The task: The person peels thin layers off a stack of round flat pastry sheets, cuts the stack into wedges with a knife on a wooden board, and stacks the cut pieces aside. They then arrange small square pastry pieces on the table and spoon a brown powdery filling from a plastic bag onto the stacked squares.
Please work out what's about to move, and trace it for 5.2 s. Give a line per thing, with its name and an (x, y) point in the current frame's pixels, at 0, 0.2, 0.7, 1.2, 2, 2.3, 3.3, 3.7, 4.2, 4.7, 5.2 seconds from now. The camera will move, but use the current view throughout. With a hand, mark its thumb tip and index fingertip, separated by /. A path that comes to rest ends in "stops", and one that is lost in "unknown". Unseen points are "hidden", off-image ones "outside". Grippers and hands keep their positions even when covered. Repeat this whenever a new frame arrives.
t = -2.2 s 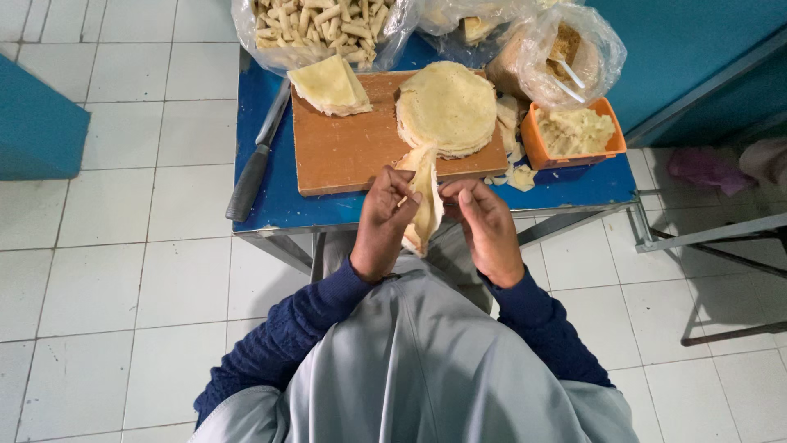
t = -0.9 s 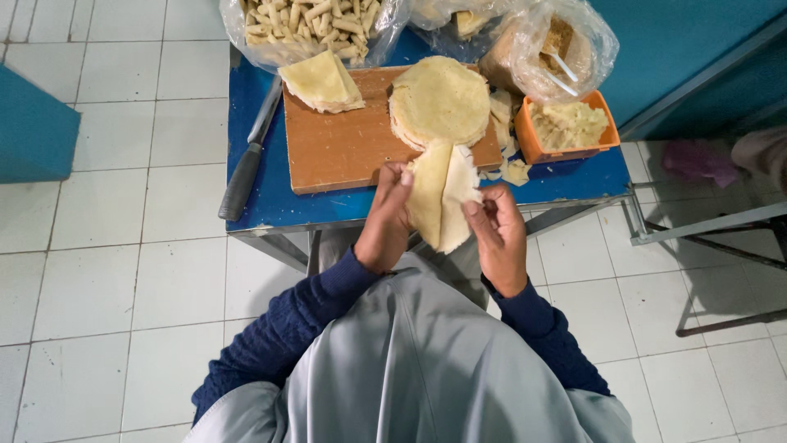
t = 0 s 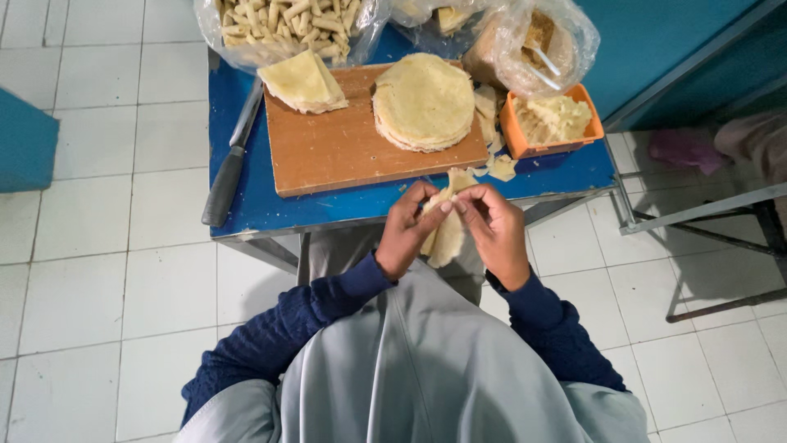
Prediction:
pastry sheets with browned edge: (445, 221) (449, 230) (433, 171) (422, 182) (417, 197) (416, 207) (365, 160) (334, 159) (357, 168) (372, 153) (349, 162)
thin round pastry sheet: hidden hidden hidden hidden hidden hidden (428, 183) (548, 141) (426, 87) (412, 101) (412, 101)
left hand: (449, 205)/(440, 203) (447, 220)/(439, 219) (424, 169)/(421, 167) (416, 195)/(414, 192) (412, 188)/(407, 186) (401, 184)/(403, 183) (316, 150)/(349, 123) (293, 153)/(308, 134) (338, 175)/(340, 157) (382, 165)/(382, 163) (284, 145)/(312, 130)
right hand: (457, 200)/(458, 200) (453, 213)/(451, 216) (479, 161)/(471, 150) (446, 170)/(447, 166) (448, 181)/(440, 162) (449, 172)/(442, 162) (470, 184)/(451, 171) (578, 137)/(565, 118) (432, 128)/(418, 109) (398, 161)/(397, 144) (497, 165)/(477, 152)

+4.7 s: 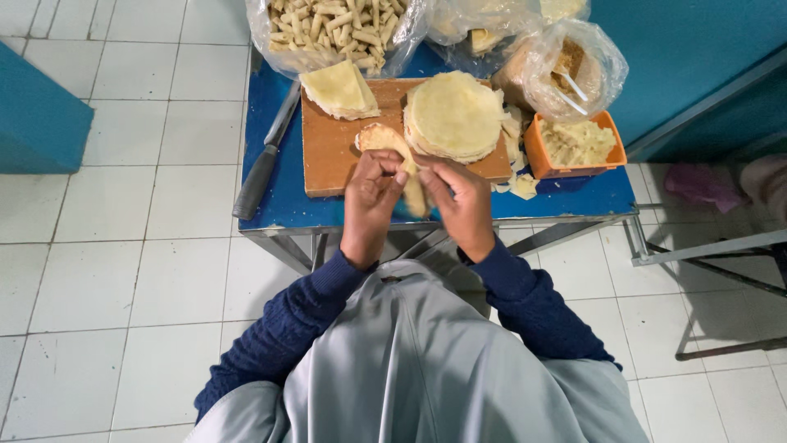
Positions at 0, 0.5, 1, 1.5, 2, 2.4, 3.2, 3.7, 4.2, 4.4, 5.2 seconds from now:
pastry sheets with browned edge: (396, 162) (374, 169) (364, 187) (392, 179) (408, 193) (410, 200) (409, 200) (412, 200) (420, 205) (425, 180) (394, 177)
thin round pastry sheet: hidden (470, 179) (474, 77) (453, 113) stops
left hand: (405, 175)/(405, 173) (313, 148)/(341, 136) (327, 159)/(334, 159) (383, 165)/(379, 171) (414, 178)/(416, 178) (418, 185)/(415, 190) (423, 202)/(417, 198) (396, 189)/(398, 190) (428, 192)/(410, 165) (414, 152)/(414, 149) (360, 158)/(373, 151)
right hand: (421, 172)/(421, 156) (515, 184)/(497, 170) (472, 121)/(461, 103) (441, 163)/(439, 137) (431, 186)/(434, 179) (438, 189)/(433, 191) (434, 199)/(435, 201) (453, 186)/(435, 182) (433, 176)/(433, 178) (462, 155)/(461, 158) (459, 158)/(437, 153)

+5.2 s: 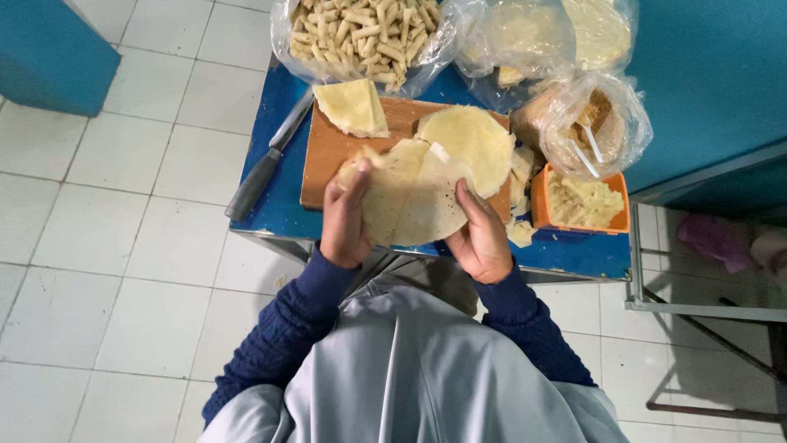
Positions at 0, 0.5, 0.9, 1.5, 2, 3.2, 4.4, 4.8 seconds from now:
large knife with dark handle: (274, 151) (274, 151) (274, 151) (274, 151) (274, 151) (274, 151) (500, 165) (486, 189)
pastry sheets with browned edge: (396, 193) (365, 192) (293, 142) (342, 136) (476, 154) (457, 163) (459, 153) (459, 153)
thin round pastry sheet: (428, 197) (454, 210) (494, 125) (464, 154) hidden hidden hidden hidden
left hand: (365, 171)/(379, 165) (335, 158)/(346, 154) (278, 132)/(281, 112) (333, 122)/(335, 100) (467, 125)/(473, 114) (474, 195)/(482, 134) (401, 164)/(414, 133) (405, 120)/(422, 97)
right hand: (466, 185)/(444, 175) (507, 210)/(486, 196) (496, 162)/(503, 162) (435, 199)/(449, 156) (511, 158)/(510, 146) (481, 158)/(491, 118) (498, 209)/(500, 200) (490, 220)/(503, 219)

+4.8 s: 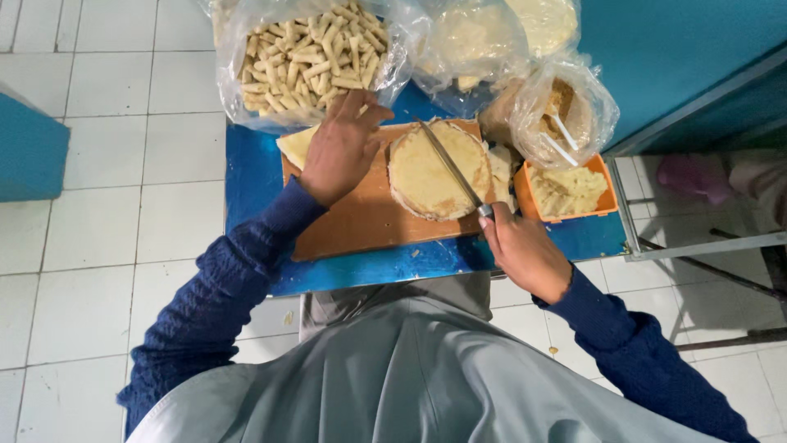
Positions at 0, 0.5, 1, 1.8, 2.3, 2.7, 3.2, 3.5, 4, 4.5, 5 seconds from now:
large knife with dark handle: (471, 194) (463, 204) (460, 206) (469, 201) (464, 198) (464, 193) (465, 195) (465, 204) (459, 203) (455, 203) (523, 265)
left hand: (375, 144)/(387, 118) (433, 251)/(451, 206) (423, 193)/(449, 153) (423, 188)/(452, 149) (420, 183)/(452, 146) (418, 178)/(449, 143) (418, 178)/(448, 141) (422, 183)/(451, 146) (419, 182)/(449, 146) (412, 182)/(443, 144) (419, 175)/(446, 127)
right hand: (482, 221)/(494, 217) (470, 239)/(484, 244) (470, 236)/(483, 240) (480, 223)/(494, 239) (470, 214)/(484, 218) (463, 203)/(482, 218) (464, 210)/(478, 220) (471, 221)/(488, 233) (461, 219)/(478, 222) (459, 226)/(474, 225) (536, 290)/(554, 295)

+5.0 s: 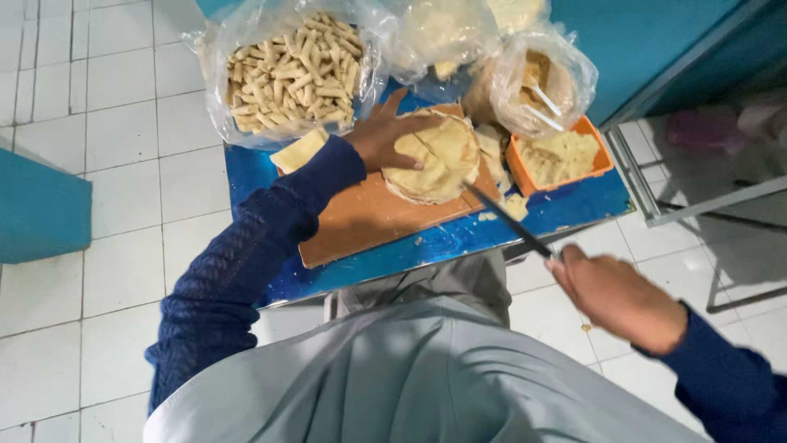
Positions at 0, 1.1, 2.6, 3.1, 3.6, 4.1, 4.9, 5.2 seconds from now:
large knife with dark handle: (530, 239) (463, 180) (408, 97) (438, 169) (425, 159) (441, 162) (482, 149) (467, 189)
thick stack of pastry sheets: (430, 156) (430, 156) (413, 179) (409, 169) (402, 168) (408, 169) (422, 153) (397, 195)
left hand: (417, 170)/(435, 119) (411, 165)/(434, 127) (397, 161)/(399, 141) (391, 149)/(373, 133) (389, 148)/(376, 128) (395, 144)/(384, 121) (391, 122)/(373, 117) (375, 191)/(362, 183)
right hand: (548, 262)/(568, 265) (467, 193)/(486, 201) (421, 139)/(438, 122) (447, 187)/(465, 184) (435, 175)/(442, 173) (449, 181)/(456, 178) (486, 181)/(501, 160) (468, 224)/(474, 217)

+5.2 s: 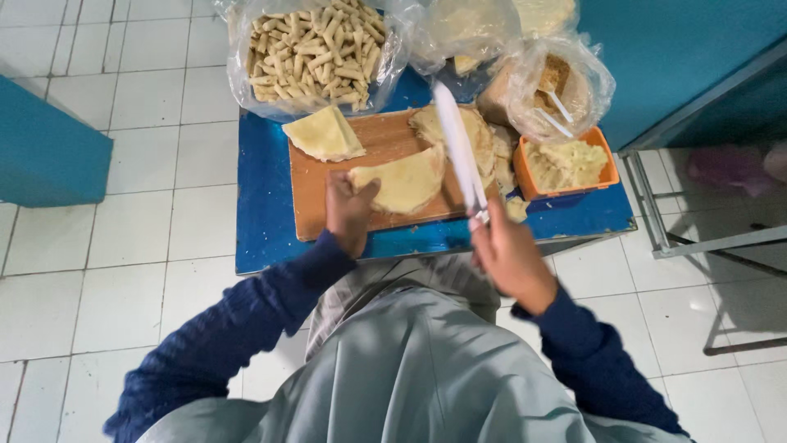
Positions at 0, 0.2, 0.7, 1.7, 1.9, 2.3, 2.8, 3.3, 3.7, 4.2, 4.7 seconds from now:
large knife with dark handle: (471, 188) (435, 221) (438, 235) (435, 230) (420, 208) (460, 259) (513, 219) (521, 216) (525, 216) (534, 216) (544, 202)
thick stack of pastry sheets: (398, 181) (395, 188) (378, 184) (378, 184) (378, 184) (378, 184) (382, 199) (417, 173) (422, 174) (373, 129) (374, 114)
wedge stack of pastry sheets: hidden hidden hidden hidden (422, 175) (422, 175) (422, 175) (422, 175) (425, 187) (375, 141) (376, 131)
left hand: (381, 180)/(370, 171) (365, 190)/(341, 168) (396, 206)/(432, 173) (388, 212)/(430, 173) (386, 213)/(430, 175) (388, 209)/(424, 153) (391, 204)/(382, 175) (423, 177)/(384, 155) (427, 174)/(420, 159) (400, 126)/(399, 83) (468, 169)/(474, 156)
right hand: (467, 222)/(474, 217) (443, 251)/(454, 240) (444, 271)/(457, 264) (444, 257)/(456, 253) (424, 223)/(431, 223) (477, 299)/(489, 292) (519, 252)/(530, 257) (527, 245)/(524, 249) (530, 243)/(519, 241) (538, 243)/(527, 238) (541, 232)/(532, 221)

